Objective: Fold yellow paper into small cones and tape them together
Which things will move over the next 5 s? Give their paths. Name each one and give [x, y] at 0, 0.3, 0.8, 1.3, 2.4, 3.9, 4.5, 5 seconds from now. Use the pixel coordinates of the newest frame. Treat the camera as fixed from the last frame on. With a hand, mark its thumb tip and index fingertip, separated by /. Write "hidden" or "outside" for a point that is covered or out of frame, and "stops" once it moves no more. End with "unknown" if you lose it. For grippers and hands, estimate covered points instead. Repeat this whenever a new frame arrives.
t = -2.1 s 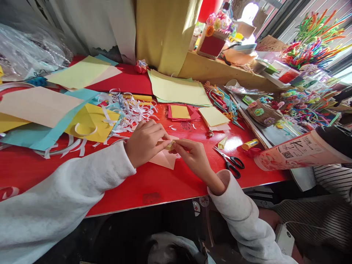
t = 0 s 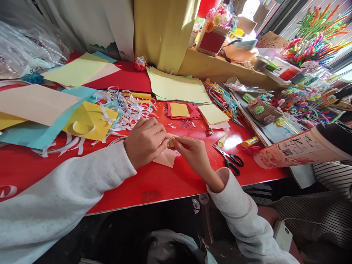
right hand: [174, 141]/[169, 146] [173, 141]/[168, 146] [174, 142]/[167, 146] [175, 142]/[165, 140] [172, 142]/[165, 142] [173, 143]/[164, 143] stops

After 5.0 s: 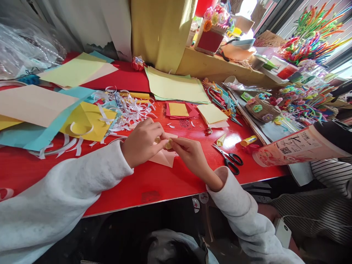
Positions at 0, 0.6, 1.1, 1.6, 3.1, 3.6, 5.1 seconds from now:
yellow folded paper cone: [167, 144] [168, 144] [170, 139] [170, 141] [172, 137] [243, 152] [235, 144]
pale pink square paper sheet: [164, 156] [164, 156] [164, 156] [164, 156] [164, 156] [164, 156] [157, 141]
left hand: [167, 138]/[165, 142] [167, 139]/[165, 142] [166, 136]/[165, 134] [167, 138]/[162, 140] [169, 123]/[165, 120] [174, 126]/[180, 139] [161, 137]/[157, 126]
right hand: [172, 143]/[163, 145] [172, 142]/[164, 146] [175, 140]/[167, 139] [173, 141]/[167, 146] [190, 141]/[177, 135] [256, 159]/[242, 153] [178, 106]/[173, 118]

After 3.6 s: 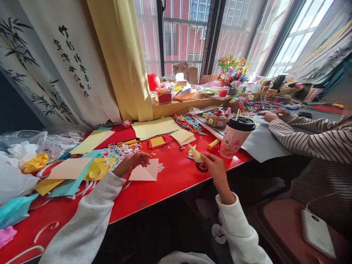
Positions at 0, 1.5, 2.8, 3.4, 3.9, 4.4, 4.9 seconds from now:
pale pink square paper sheet: [145, 170] [145, 167] [144, 181] [150, 181] [153, 182] [153, 184] [152, 188]
left hand: [139, 152]/[150, 158] [145, 163]/[142, 157] [137, 162]/[139, 164] [142, 163]/[143, 168] [143, 164]/[140, 170] [143, 170]/[139, 172] [145, 172]/[140, 173]
right hand: [201, 155]/[198, 154] [143, 142]/[145, 149] [139, 167]/[145, 169] [142, 165]/[151, 166] [143, 167]/[153, 168] [142, 168]/[151, 170] [139, 166]/[148, 170]

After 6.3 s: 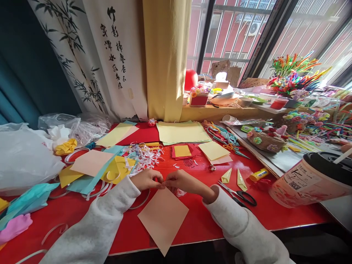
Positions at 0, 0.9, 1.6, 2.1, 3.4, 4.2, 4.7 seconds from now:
pale pink square paper sheet: [164, 217] [163, 222] [166, 219] [172, 215] [167, 217] [170, 206] [168, 203]

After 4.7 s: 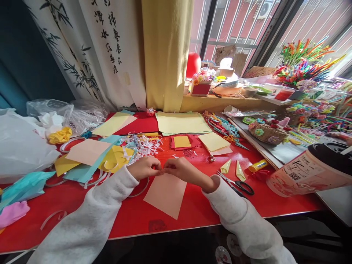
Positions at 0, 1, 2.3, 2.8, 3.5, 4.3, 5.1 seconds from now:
pale pink square paper sheet: [167, 192] [167, 186] [165, 183] [164, 184] [164, 182] stops

